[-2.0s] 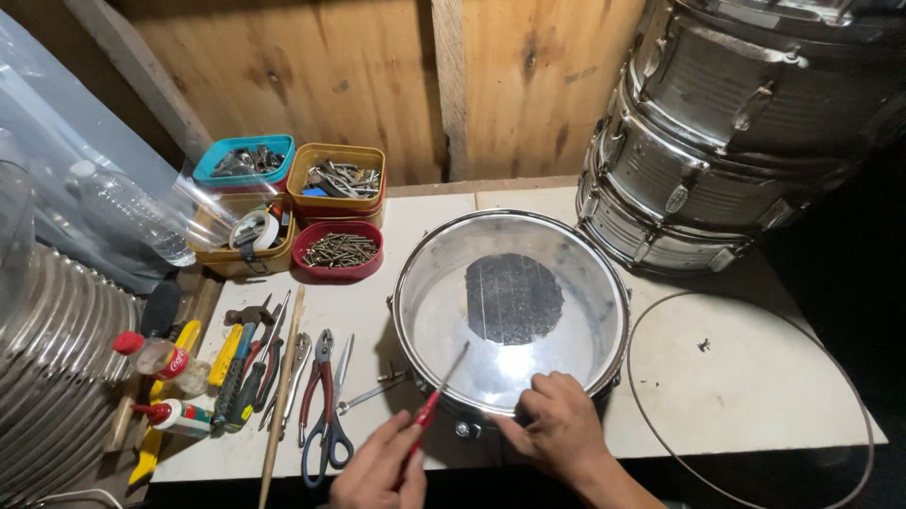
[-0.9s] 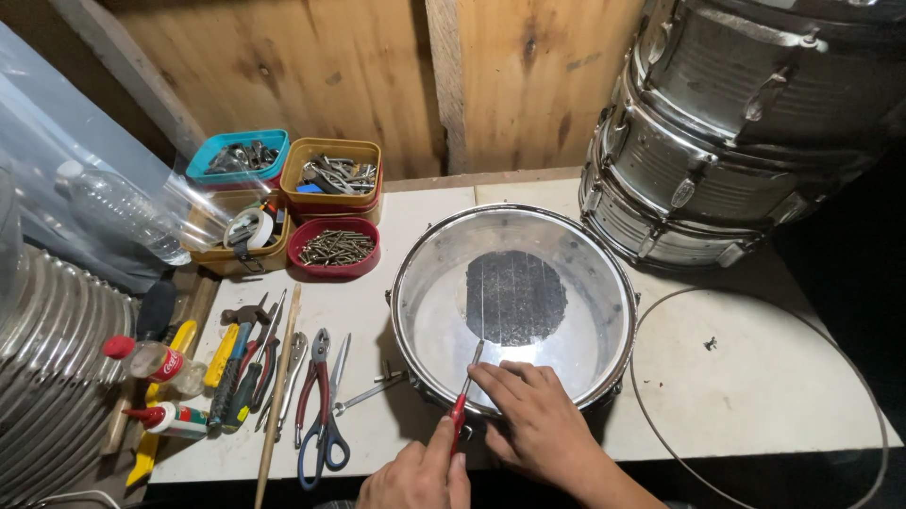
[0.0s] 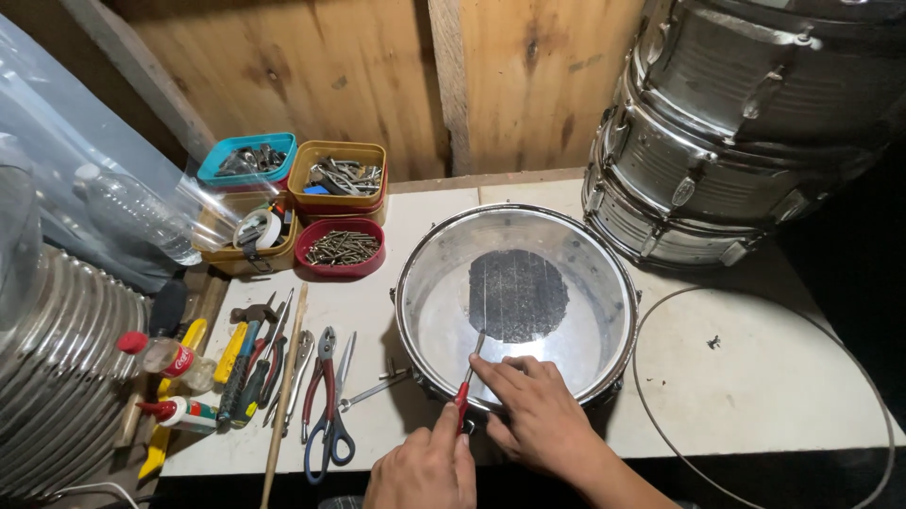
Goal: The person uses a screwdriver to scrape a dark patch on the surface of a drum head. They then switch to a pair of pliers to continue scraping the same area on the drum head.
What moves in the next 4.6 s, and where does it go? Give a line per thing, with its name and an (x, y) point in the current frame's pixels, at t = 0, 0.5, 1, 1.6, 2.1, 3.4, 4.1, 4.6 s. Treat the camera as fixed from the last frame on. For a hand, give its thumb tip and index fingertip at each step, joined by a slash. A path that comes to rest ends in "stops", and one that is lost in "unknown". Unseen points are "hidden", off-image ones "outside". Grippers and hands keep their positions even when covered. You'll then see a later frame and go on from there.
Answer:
red-handled screwdriver: (463, 390) (455, 400) (461, 387) (450, 393) (455, 379) (452, 385) (448, 389) (450, 376)
left hand: (466, 444)/(455, 398) (455, 455)/(441, 411) (461, 439)/(451, 395) (447, 442)/(436, 404) (456, 427)/(447, 386) (446, 432)/(439, 393) (445, 437)/(436, 398) (450, 424)/(443, 380)
right hand: (490, 418)/(474, 357) (493, 421)/(464, 371) (488, 418)/(469, 356) (491, 421)/(459, 366) (488, 417)/(464, 354) (492, 415)/(460, 361) (490, 415)/(455, 365) (488, 414)/(458, 354)

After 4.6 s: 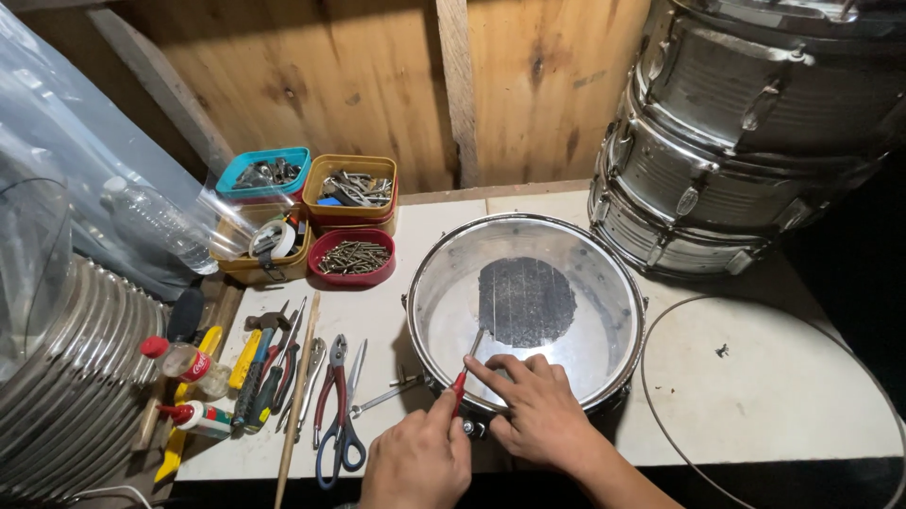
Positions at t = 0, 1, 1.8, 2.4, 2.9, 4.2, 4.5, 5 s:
left hand: (460, 427)/(453, 384) (453, 422)/(450, 381) (453, 429)/(448, 390) (466, 443)/(457, 403) (474, 434)/(463, 392) (465, 435)/(456, 397) (465, 430)/(457, 393) (468, 425)/(462, 386)

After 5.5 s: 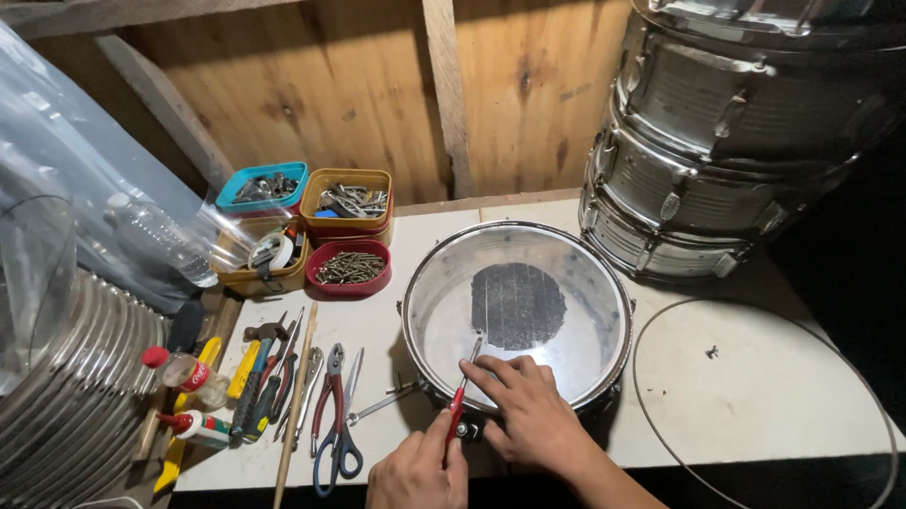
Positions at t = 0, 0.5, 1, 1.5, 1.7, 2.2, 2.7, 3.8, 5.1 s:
red-handled screwdriver: (459, 396) (461, 382) (461, 381) (462, 389) (463, 384) (466, 381) (461, 386) (453, 382) (451, 379)
left hand: (456, 443)/(448, 405) (461, 430)/(455, 391) (461, 428)/(451, 389) (463, 435)/(454, 396) (464, 430)/(460, 387) (467, 428)/(456, 390) (462, 428)/(455, 396) (449, 425)/(447, 390) (447, 419)/(445, 385)

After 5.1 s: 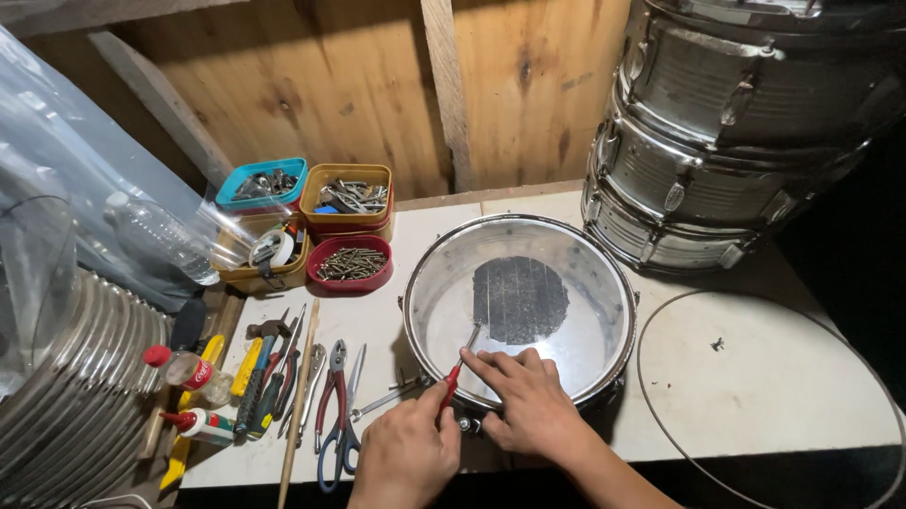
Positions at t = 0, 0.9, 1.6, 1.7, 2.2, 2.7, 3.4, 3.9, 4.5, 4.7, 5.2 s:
red-handled screwdriver: (453, 375) (451, 372) (421, 340) (420, 336) (438, 266) stops
left hand: (450, 414)/(447, 380) (446, 413)/(445, 381) (414, 383)/(404, 354) (414, 381)/(404, 353) (437, 302)/(427, 278) (440, 302)/(429, 283) stops
right hand: (491, 416)/(463, 350) (490, 416)/(460, 351) (481, 346)/(481, 324) (476, 351)/(466, 316) (475, 352)/(476, 321) (484, 346)/(479, 322) (479, 323)/(482, 304) (475, 309)/(482, 302) (475, 318)/(486, 304) stops

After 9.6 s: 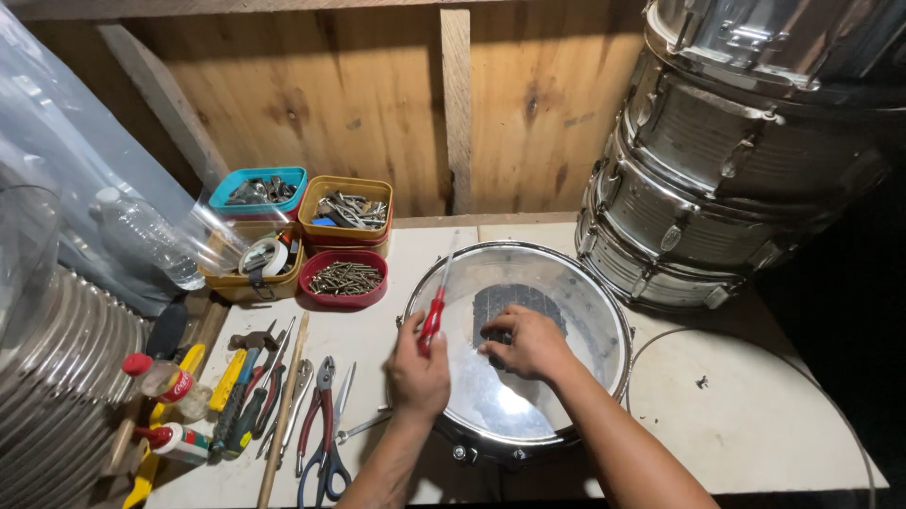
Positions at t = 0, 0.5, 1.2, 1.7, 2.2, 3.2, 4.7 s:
red-handled screwdriver: (439, 298) (422, 411) (462, 399) (461, 393) (453, 389) (471, 387) (447, 389)
left hand: (443, 337)/(428, 314) (423, 465)/(404, 431) (466, 452)/(456, 408) (464, 435)/(457, 402) (451, 420)/(445, 392) (470, 423)/(464, 401) (441, 422)/(439, 395)
right hand: (485, 347)/(485, 331) (485, 335)/(484, 332) (494, 338)/(483, 334) stops

